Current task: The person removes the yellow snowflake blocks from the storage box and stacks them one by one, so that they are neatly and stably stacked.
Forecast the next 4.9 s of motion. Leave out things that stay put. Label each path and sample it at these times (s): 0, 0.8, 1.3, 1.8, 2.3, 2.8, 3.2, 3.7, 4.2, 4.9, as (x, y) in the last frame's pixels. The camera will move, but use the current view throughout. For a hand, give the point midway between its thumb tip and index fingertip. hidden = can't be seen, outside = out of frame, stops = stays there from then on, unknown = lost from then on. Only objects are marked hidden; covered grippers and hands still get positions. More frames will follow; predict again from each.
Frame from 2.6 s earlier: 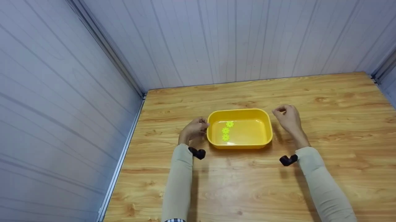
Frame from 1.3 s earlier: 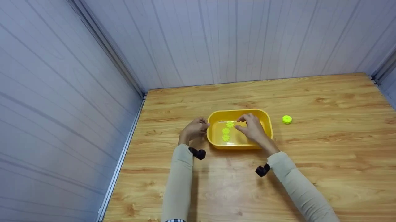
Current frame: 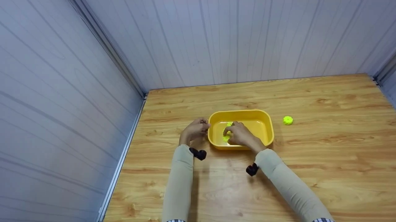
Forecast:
yellow snowflake block: (226, 138) (228, 138) (228, 137) (232, 131) (240, 123) (254, 117) (265, 113) (277, 113) (286, 114) (288, 118)
right hand: (224, 138) (226, 137) (226, 133) (231, 126) (241, 118) (255, 112) (267, 109) (279, 109) (289, 111) (291, 115)

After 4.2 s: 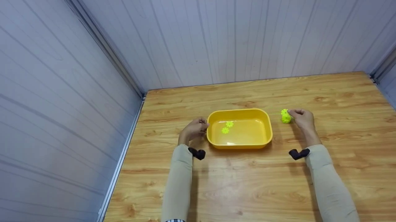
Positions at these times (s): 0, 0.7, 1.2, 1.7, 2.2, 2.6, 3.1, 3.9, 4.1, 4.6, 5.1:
right hand: (287, 109) (290, 113) (288, 113) (282, 116) (283, 117) (285, 113) (283, 106) (254, 106) (246, 109) (235, 118) (229, 125)

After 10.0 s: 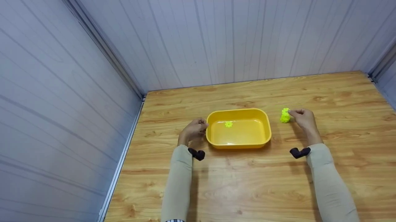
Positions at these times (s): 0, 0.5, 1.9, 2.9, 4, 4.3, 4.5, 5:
right hand: (288, 110) (287, 113) (286, 109) (252, 107) (231, 120) (229, 123) (228, 123) (229, 129)

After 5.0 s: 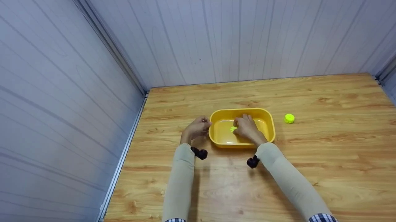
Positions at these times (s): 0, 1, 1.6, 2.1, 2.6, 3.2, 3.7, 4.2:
yellow snowflake block: (233, 129) (234, 126) (244, 116) (255, 111) (273, 108) (290, 112) (290, 116) hidden
right hand: (232, 128) (235, 122) (245, 112) (258, 107) (276, 104) (293, 110) (293, 114) unknown

